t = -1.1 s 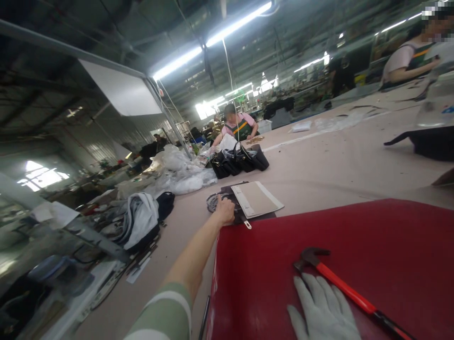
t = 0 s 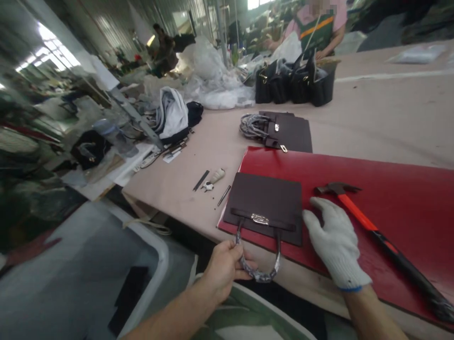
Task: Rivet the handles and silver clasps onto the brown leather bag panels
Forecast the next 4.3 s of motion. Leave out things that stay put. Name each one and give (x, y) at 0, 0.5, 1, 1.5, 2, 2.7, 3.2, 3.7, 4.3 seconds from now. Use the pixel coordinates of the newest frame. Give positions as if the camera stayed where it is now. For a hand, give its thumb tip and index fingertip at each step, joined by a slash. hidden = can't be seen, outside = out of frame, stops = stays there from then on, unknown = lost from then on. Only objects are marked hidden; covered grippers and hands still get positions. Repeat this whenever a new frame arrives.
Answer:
brown leather bag panel with wrapped handle and silver clasp: (265, 208) (271, 202) (274, 201) (271, 203) (274, 203) (274, 203) (275, 217) (280, 228) (287, 245)
white tape-wrapped riveting tool: (215, 178) (215, 178) (215, 178) (215, 178) (217, 174) (216, 179) (234, 203) (239, 209) (239, 208)
left hand: (244, 243)/(242, 249) (258, 240)/(257, 247) (210, 203)/(210, 208) (214, 176)/(208, 175) (218, 178)/(212, 178) (224, 180)/(223, 182) (241, 207)/(239, 212) (247, 215)/(245, 216) (248, 213)/(244, 213)
right hand: (307, 210)/(309, 201) (267, 218)/(267, 206) (267, 220)/(267, 203) (269, 221)/(267, 204) (269, 220)/(267, 204) (267, 221)/(267, 205) (277, 247)/(269, 234) unknown

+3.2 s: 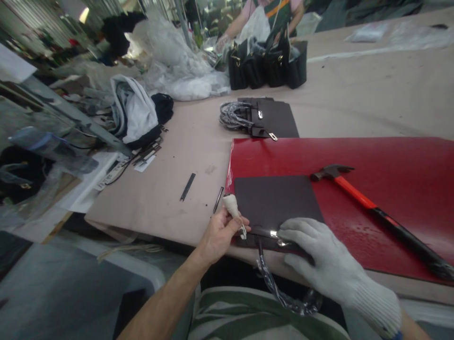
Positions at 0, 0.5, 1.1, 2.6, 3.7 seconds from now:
brown leather bag panel with wrapped handle and silver clasp: (277, 212) (286, 227) (301, 249) (285, 231) (282, 225)
white tape-wrapped riveting tool: (234, 211) (241, 217) (242, 216) (227, 218) (222, 223)
left hand: (245, 217)/(241, 219) (256, 226)/(249, 223) (257, 223)/(248, 220) (240, 224)/(238, 222) (234, 235)/(238, 229)

